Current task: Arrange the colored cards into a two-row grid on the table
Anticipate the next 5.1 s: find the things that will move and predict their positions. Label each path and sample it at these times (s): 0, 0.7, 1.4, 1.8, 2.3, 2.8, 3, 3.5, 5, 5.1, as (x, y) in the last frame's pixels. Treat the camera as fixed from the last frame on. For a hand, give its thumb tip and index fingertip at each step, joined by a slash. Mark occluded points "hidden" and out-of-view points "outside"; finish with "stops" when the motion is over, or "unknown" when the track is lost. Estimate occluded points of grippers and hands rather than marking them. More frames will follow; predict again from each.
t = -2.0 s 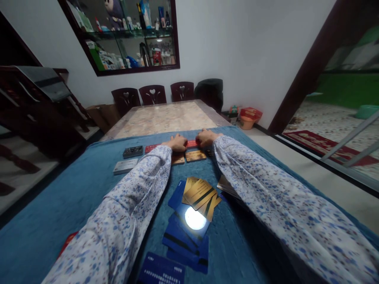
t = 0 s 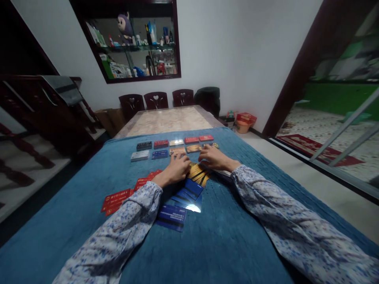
gold card: (197, 170) (197, 170) (196, 171) (196, 170) (198, 168) (197, 169) (197, 169) (195, 170) (196, 164) (196, 162)
left hand: (188, 169)/(191, 167) (196, 182)/(192, 177) (196, 180)/(193, 180) (196, 178)/(194, 180) (192, 171)/(196, 169) (187, 172)/(195, 166) (187, 175)/(193, 165) (188, 177)/(191, 165) (190, 170)/(190, 165) (190, 168)/(190, 163)
right hand: (202, 162)/(199, 163) (204, 175)/(198, 172) (204, 176)/(201, 176) (204, 173)/(199, 173) (204, 168)/(200, 166) (203, 168)/(200, 164) (204, 169)/(199, 163) (204, 174)/(197, 162) (205, 167)/(201, 161) (205, 165)/(202, 159)

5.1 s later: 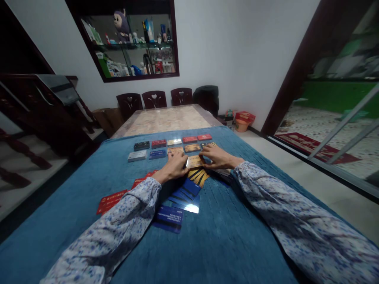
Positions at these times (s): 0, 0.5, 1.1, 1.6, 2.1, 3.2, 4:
gold card: (194, 162) (192, 150) (191, 145) (191, 146) stops
left hand: (188, 168)/(188, 163) (186, 157)/(187, 153) (187, 151)/(186, 149) (185, 153)/(185, 152) (186, 153)/(186, 153) (184, 153)/(187, 148) (180, 171)/(185, 167)
right hand: (203, 165)/(200, 159) (201, 155)/(197, 150) (199, 150)/(197, 147) (198, 149)/(197, 148) unknown

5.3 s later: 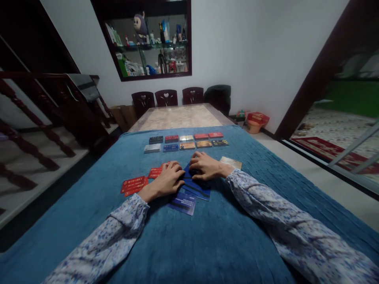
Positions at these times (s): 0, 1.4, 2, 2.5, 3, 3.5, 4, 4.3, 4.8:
blue card: (189, 173) (181, 168) (180, 165) (180, 165) (180, 162) (181, 162) (179, 161) (175, 160) (171, 154)
left hand: (183, 182)/(185, 177) (172, 170)/(176, 173) (170, 167)/(176, 163) (170, 169)/(175, 165) (170, 167)/(175, 162) (171, 169)/(174, 159) (170, 168)/(173, 157) (166, 167)/(170, 156) (163, 162)/(168, 153)
right hand: (193, 179)/(190, 174) (189, 166)/(189, 169) (190, 163)/(185, 161) (191, 164)/(185, 160) (190, 165)/(184, 157) (190, 165)/(184, 155) (188, 166)/(183, 156) (184, 165)/(180, 155) (180, 161)/(177, 153)

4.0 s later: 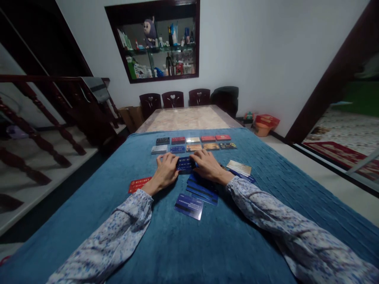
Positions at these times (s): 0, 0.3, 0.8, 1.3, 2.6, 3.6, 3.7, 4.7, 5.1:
blue card: (186, 163) (182, 162) (177, 155) (175, 150) (176, 147) (176, 147) (176, 147) (174, 150) (174, 150)
left hand: (176, 170)/(180, 159) (173, 168)/(177, 158) (170, 163)/(174, 154) (169, 157)/(173, 151) (170, 154)/(174, 152) (168, 155)/(173, 153) (168, 155)/(172, 153) (160, 158)/(164, 152) (150, 168)/(155, 161)
right hand: (194, 169)/(190, 158) (191, 167)/(186, 157) (186, 163)/(184, 155) (184, 156)/(182, 151) (185, 154)/(184, 150) (185, 154)/(185, 150) (184, 154)/(185, 150) (179, 151)/(179, 152) (174, 157)/(173, 158)

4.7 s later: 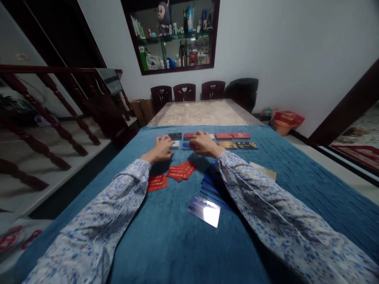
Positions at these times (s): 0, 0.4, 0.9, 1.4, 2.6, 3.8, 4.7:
red card: (156, 181) (156, 181) (156, 181) (150, 183) (151, 179) (177, 169) (208, 150)
left hand: (172, 153)/(176, 147) (162, 163)/(166, 156) (149, 174)/(153, 172) (144, 186)/(146, 177) (146, 186)/(149, 176) (170, 175)/(173, 167) (199, 156)/(199, 153)
right hand: (192, 147)/(192, 148) (186, 153)/(186, 154) (172, 166)/(171, 163) (162, 186)/(163, 175) (161, 186)/(164, 175) (185, 174)/(186, 166) (216, 157)/(214, 153)

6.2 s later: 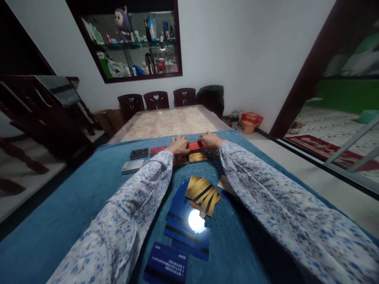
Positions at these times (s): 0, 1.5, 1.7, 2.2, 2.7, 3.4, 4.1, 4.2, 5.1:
left hand: (189, 151)/(188, 150) (188, 151)/(188, 150) (187, 151)/(189, 148) (186, 147)/(189, 144) (183, 147)/(186, 150) (180, 161)/(184, 163) (192, 184)/(195, 182) (194, 187)/(196, 184) (200, 199)/(195, 196)
right hand: (202, 149)/(199, 146) (204, 148)/(199, 146) (204, 147)/(199, 144) (200, 144)/(198, 142) (195, 141)/(195, 143) (200, 153)/(200, 157) (206, 176)/(203, 175) (205, 179)/(202, 176) (208, 192)/(201, 184)

